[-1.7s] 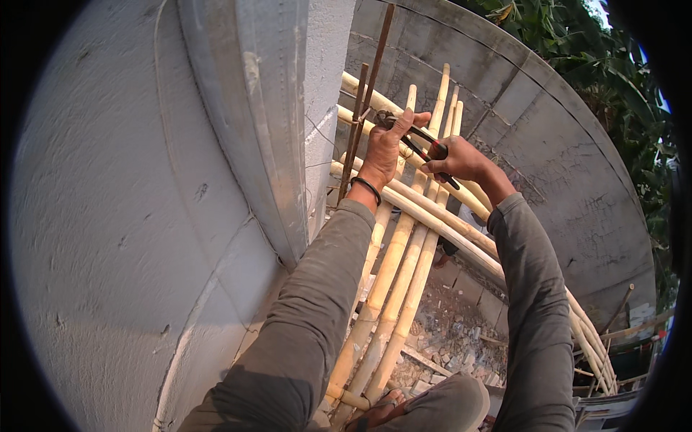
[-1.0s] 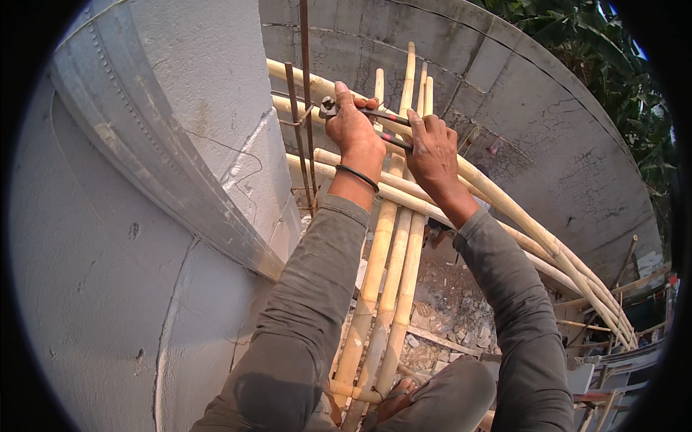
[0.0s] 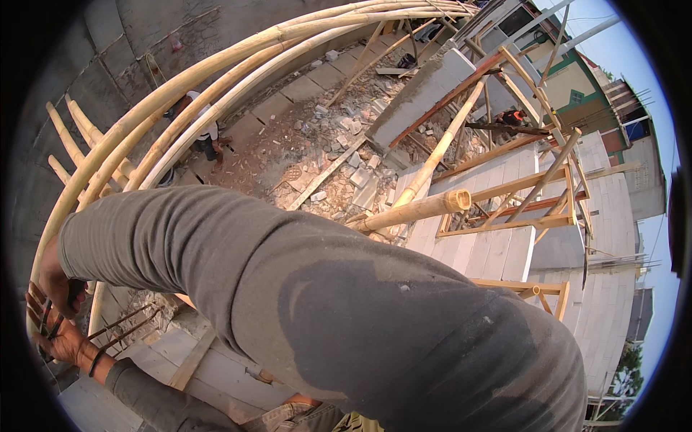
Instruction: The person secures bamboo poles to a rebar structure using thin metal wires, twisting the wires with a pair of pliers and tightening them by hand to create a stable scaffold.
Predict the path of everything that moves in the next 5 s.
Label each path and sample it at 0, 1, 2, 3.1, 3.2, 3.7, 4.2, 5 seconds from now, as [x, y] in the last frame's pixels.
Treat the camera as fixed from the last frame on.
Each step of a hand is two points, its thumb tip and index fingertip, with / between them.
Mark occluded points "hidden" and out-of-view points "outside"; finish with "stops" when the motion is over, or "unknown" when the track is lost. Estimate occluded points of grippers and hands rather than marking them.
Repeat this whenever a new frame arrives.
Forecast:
black pliers with red bands: [48, 319] [84, 283] [75, 343] [202, 280] [217, 292] [227, 300] stops
right hand: [63, 306]/[68, 302] [102, 286]/[110, 291] [91, 351]/[99, 352] [220, 274]/[213, 256] [240, 281]/[225, 268] [66, 283]/[60, 258] [54, 308]/[54, 311] [55, 311]/[59, 310]

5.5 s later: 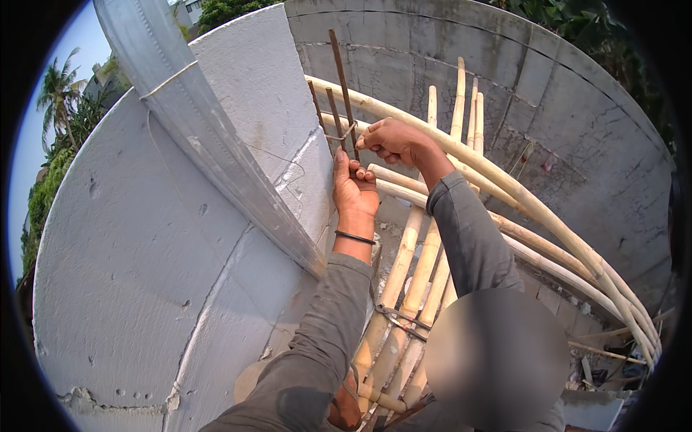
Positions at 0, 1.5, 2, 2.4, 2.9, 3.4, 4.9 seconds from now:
thin metal tie wire: [350, 149] [341, 142] [340, 143] [354, 129] [342, 144] [351, 153] [376, 179]
left hand: [334, 152]/[345, 156] [334, 154]/[332, 150] [333, 158]/[331, 153] [353, 137]/[350, 136] [344, 154]/[338, 148] [349, 152]/[354, 158] [350, 189]/[350, 188]
right hand: [365, 141]/[366, 145] [361, 141]/[362, 141] [351, 138]/[353, 145] [350, 139]/[350, 142] [348, 139]/[347, 143] [359, 157]/[354, 150] [406, 168]/[400, 170]

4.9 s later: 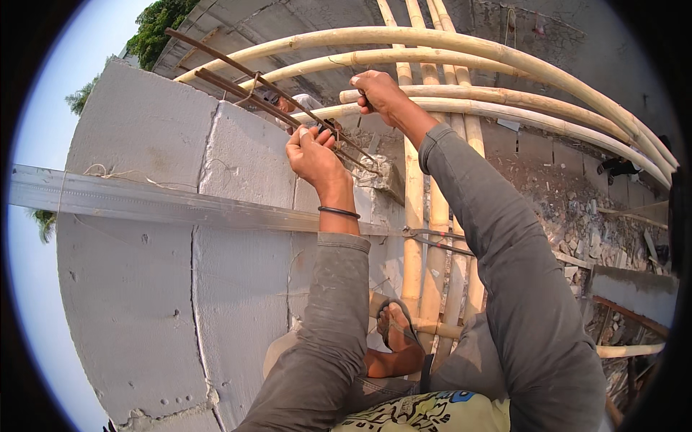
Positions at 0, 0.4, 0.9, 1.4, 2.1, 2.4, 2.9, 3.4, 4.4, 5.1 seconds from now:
thin metal tie wire: [328, 108] [332, 117] [335, 126] [339, 134] [329, 142] [329, 141] [328, 143] [294, 107] [248, 90] [364, 113]
left hand: [303, 132]/[306, 131] [318, 157]/[329, 156] [316, 149]/[322, 151] [329, 151]/[337, 145] [330, 151]/[333, 149] [325, 148]/[337, 147] [323, 147]/[338, 146] [299, 130]/[311, 127] [242, 106]/[253, 100] [363, 95]/[366, 100]
right hand: [354, 82]/[351, 87] [374, 132]/[382, 136] [344, 125]/[349, 130] [336, 110]/[338, 114] [324, 128]/[320, 135] [322, 132]/[327, 136] [320, 131]/[322, 134] [281, 70]/[287, 78] [235, 74]/[245, 80] [371, 119]/[373, 126]

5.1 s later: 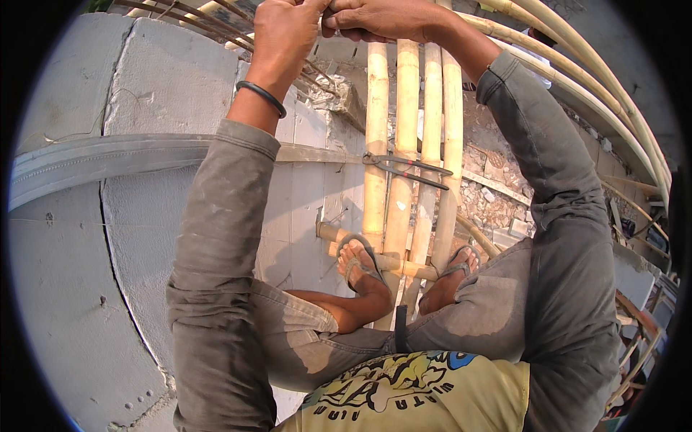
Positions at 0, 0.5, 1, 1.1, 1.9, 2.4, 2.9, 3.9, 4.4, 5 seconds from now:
thin metal tie wire: [322, 15] [366, 80] [372, 90] [378, 96] [397, 185] [393, 171] hidden hidden hidden hidden
left hand: outside/[326, 1] [343, 66]/[354, 70] [347, 70]/[353, 72] [349, 73]/[357, 76] [382, 165]/[367, 173] [385, 144]/[370, 142] [378, 147]/[364, 146] unknown
right hand: [331, 21]/[333, 31] [388, 74]/[379, 75] [376, 97]/[373, 76] [385, 98]/[383, 85] [416, 202]/[415, 199] [416, 202]/[414, 197] [395, 162]/[398, 155] [598, 359]/[588, 356] unknown

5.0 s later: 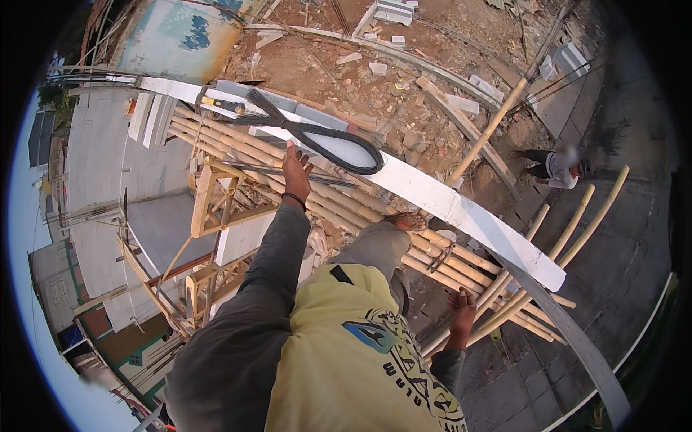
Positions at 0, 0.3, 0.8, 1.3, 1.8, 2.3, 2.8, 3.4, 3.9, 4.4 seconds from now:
bundle of long dark steel rods: [283, 173] [283, 173] [283, 173] [283, 173] [283, 173] [283, 173] [269, 179] [256, 178] [227, 181] [258, 183]
left hand: [291, 144]/[293, 148] [307, 138]/[306, 140] [314, 152]/[315, 153] [334, 234]/[327, 230] [335, 228]/[326, 225] [327, 226]/[317, 224] [325, 227]/[315, 224] [327, 227]/[318, 224] [329, 224]/[322, 223] [277, 193]/[289, 189]
right hand: [464, 294]/[461, 290] [447, 320]/[444, 320] [432, 292]/[430, 292] [333, 215]/[335, 211] [346, 194]/[347, 194] [351, 178]/[353, 175] [355, 182]/[357, 180] [342, 183]/[347, 187] [326, 186]/[331, 191] [351, 211]/[359, 216]

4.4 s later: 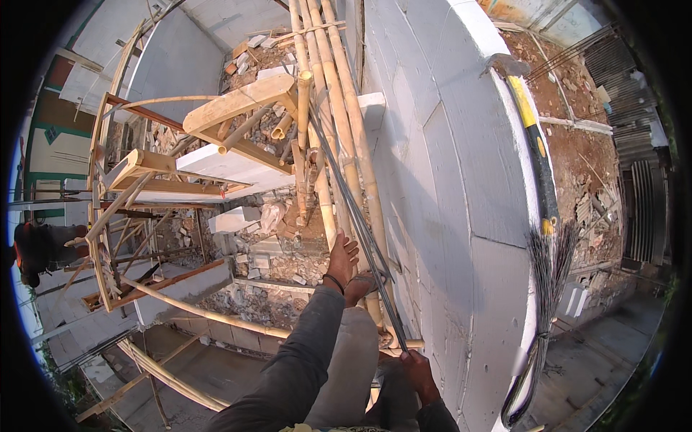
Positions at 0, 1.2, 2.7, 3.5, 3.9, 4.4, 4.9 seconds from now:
right hand: [405, 354]/[403, 361] outside/[453, 430] unknown

